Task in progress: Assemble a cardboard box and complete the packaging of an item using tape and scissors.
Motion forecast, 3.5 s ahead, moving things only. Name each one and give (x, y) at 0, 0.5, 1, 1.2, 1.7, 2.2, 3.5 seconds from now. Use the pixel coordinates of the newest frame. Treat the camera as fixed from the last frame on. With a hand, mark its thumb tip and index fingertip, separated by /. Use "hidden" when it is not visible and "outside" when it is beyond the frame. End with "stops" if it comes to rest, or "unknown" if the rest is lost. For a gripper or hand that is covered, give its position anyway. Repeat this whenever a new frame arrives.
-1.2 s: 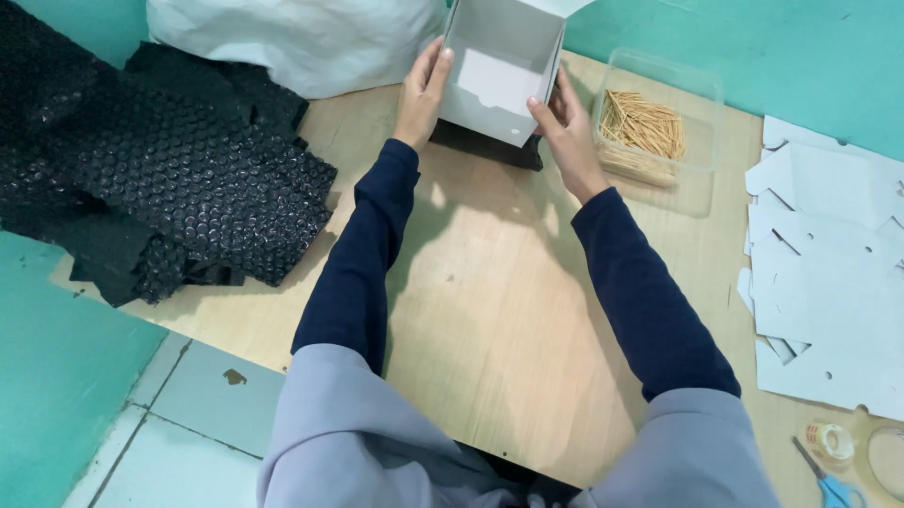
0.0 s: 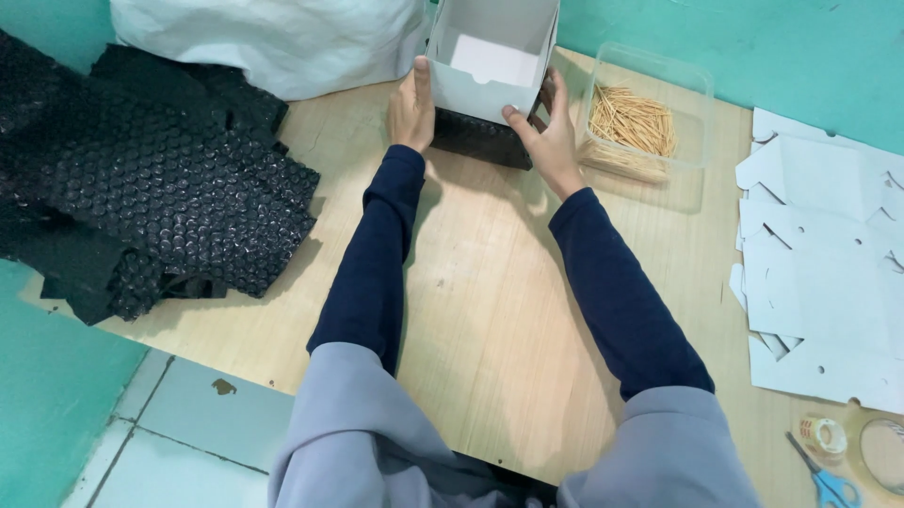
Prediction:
clear plastic container of toothpicks: (641, 120) (641, 120) (641, 120) (641, 120) (634, 176) (627, 229) (616, 227)
left hand: (418, 70)/(433, 63) (442, 88)/(428, 65) (572, 187)/(568, 156) (613, 183)/(580, 125) (569, 252)/(562, 188) (555, 307)/(551, 242) outside
right hand: (508, 109)/(554, 69) (498, 129)/(533, 87) (676, 165)/(733, 149) (704, 162)/(728, 153) (676, 251)/(689, 220) (662, 319)/(690, 278) outside

